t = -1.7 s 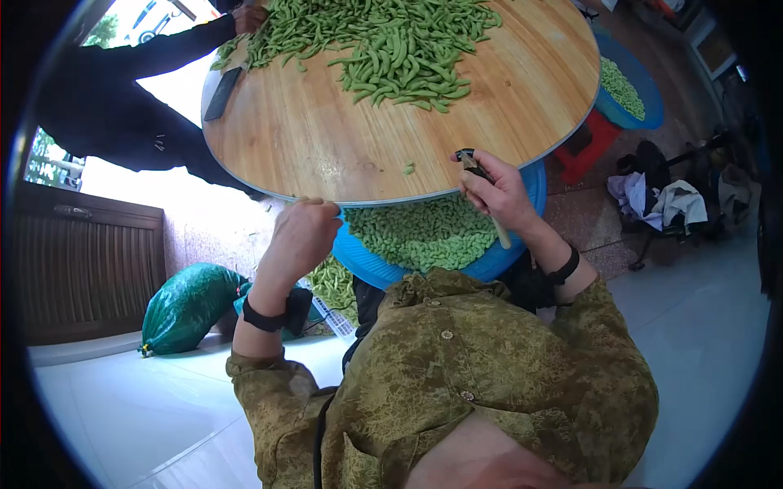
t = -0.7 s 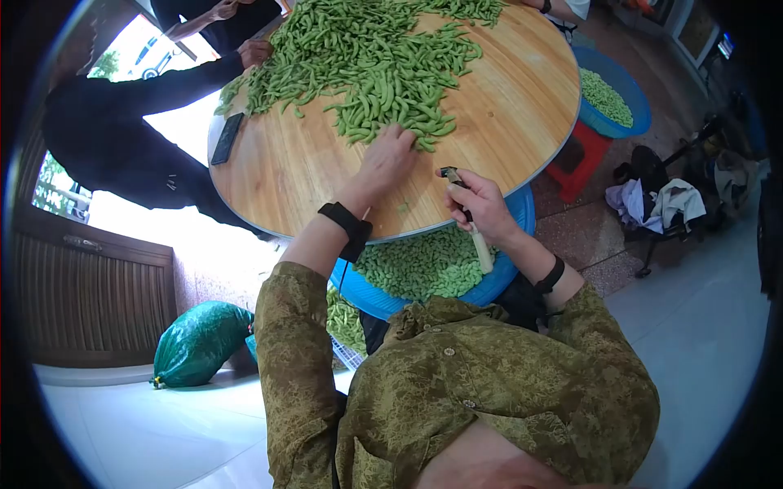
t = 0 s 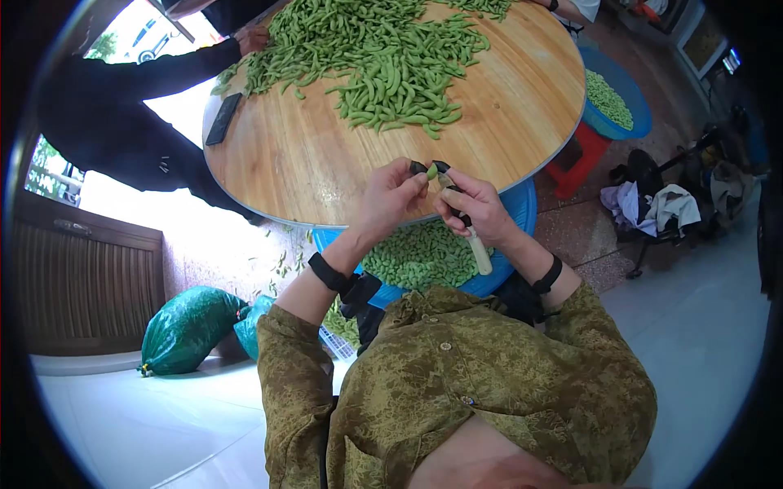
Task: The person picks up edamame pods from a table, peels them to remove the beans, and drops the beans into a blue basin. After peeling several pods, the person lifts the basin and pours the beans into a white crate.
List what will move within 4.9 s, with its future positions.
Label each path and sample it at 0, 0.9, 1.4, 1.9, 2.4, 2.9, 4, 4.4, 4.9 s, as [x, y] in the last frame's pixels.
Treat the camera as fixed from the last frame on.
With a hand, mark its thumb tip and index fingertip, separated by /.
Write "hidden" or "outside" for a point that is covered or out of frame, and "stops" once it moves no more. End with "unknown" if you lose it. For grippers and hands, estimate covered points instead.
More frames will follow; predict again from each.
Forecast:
small knife with a pale handle: [467, 226] [460, 214] [448, 206] [465, 180] [472, 204] [434, 220] [478, 214] [499, 210] [490, 238]
green edamame pod: [432, 172] [429, 195] [427, 212] [384, 171] [433, 203] [423, 227] hidden hidden hidden
left hand: [425, 174]/[428, 178] [425, 186]/[428, 189] [415, 209]/[414, 212] [378, 174]/[381, 171] [427, 202]/[428, 209] [423, 230]/[418, 236] [405, 133]/[406, 132] [411, 162]/[408, 158] [417, 216]/[404, 209]
right hand: [447, 194]/[431, 167] [445, 215]/[440, 204] [436, 213]/[438, 202] [449, 187]/[451, 180] [454, 209]/[449, 192] [438, 228]/[439, 213] [462, 180]/[447, 167] [492, 167]/[480, 155] [475, 202]/[461, 188]

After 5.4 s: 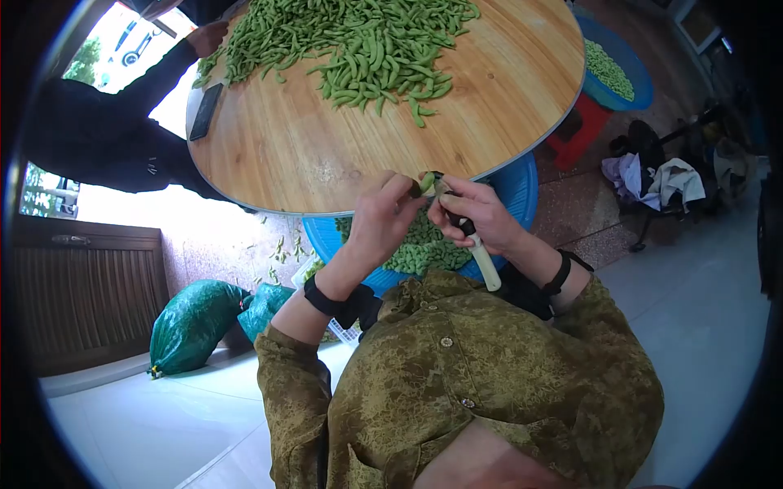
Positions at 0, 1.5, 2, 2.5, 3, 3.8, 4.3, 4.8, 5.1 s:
small knife with a pale handle: [471, 236] [469, 237] [467, 232] [443, 204] [443, 222] [463, 206] [467, 227] stops
green edamame pod: [426, 183] [418, 185] [417, 182] [425, 205] [338, 242] hidden hidden hidden hidden
left hand: [418, 196]/[410, 191] [416, 202]/[407, 202] [403, 180]/[410, 206] [426, 213]/[422, 233] [325, 266]/[328, 254] [416, 133]/[413, 122] [410, 171]/[408, 170] [417, 183]/[417, 183] [415, 182]/[418, 179]
right hand: [447, 198]/[428, 188] [439, 196]/[414, 184] [440, 205]/[427, 203] [436, 212]/[435, 190] [441, 227]/[446, 211] [442, 213]/[434, 203] [434, 191]/[420, 182] [441, 190]/[416, 173] [439, 192]/[416, 167]

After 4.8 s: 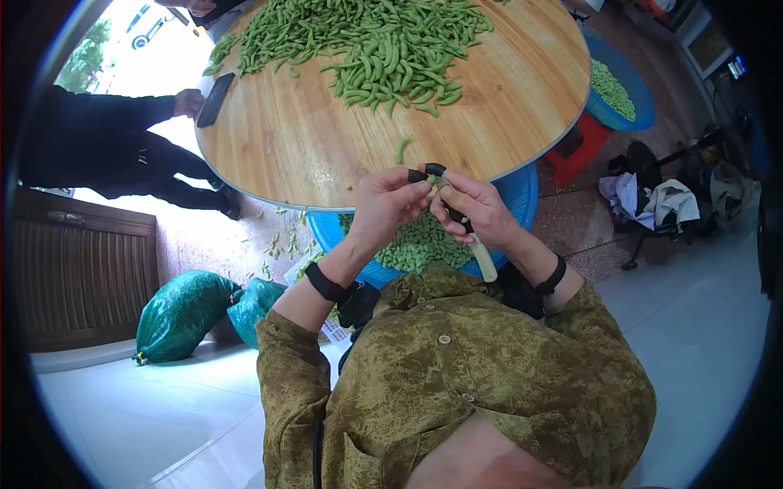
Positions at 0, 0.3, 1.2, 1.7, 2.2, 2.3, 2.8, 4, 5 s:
small knife with a pale handle: [470, 232] [470, 233] [454, 199] [476, 207] [499, 206] [496, 210] [468, 221] [461, 202] [477, 216]
green edamame pod: [432, 180] [429, 178] [421, 199] hidden hidden hidden hidden hidden hidden
green edamame pod: [401, 149] [401, 149] [401, 149] [401, 149] [401, 149] [405, 152] [428, 169] [428, 187] [411, 175]
left hand: [424, 183]/[424, 184] [423, 182]/[425, 179] [408, 201]/[404, 205] [256, 162]/[255, 158] [404, 191]/[413, 182] [401, 164]/[413, 154] [423, 166]/[421, 168] [414, 172]/[419, 174] [414, 185]/[417, 178]
right hand: [448, 191]/[424, 174] [446, 193]/[425, 168] [434, 198]/[425, 186] [447, 185]/[440, 176] [477, 161]/[464, 159] [476, 164]/[460, 161] [445, 185]/[426, 167] [443, 205]/[427, 173] [450, 198]/[430, 172]

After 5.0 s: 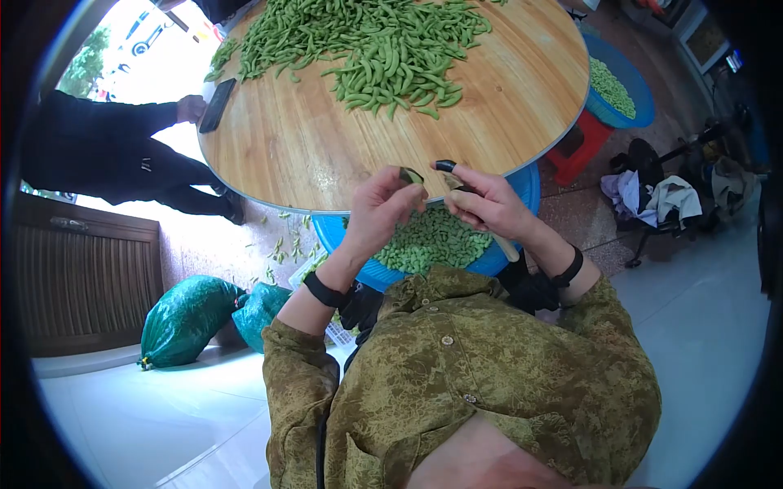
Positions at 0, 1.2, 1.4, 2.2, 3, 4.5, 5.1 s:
small knife with a pale handle: [480, 216] [467, 207] [463, 205] [447, 193] [462, 208] [458, 236] [457, 210]
green edamame pod: [414, 177] [432, 193] [433, 196] hidden hidden hidden hidden
green edamame pod: hidden hidden hidden hidden [431, 152] [415, 185] [426, 208]
left hand: [416, 187]/[419, 180] [422, 196]/[426, 199] [423, 199]/[426, 202] [386, 127]/[386, 123] [422, 155]/[425, 159] [408, 201]/[403, 198] [416, 219]/[411, 219]
right hand: [452, 199]/[432, 174] [446, 211]/[427, 197] [439, 208]/[428, 199] [429, 204]/[431, 199] [446, 165]/[424, 155] [435, 202]/[412, 188] [430, 217]/[434, 209]

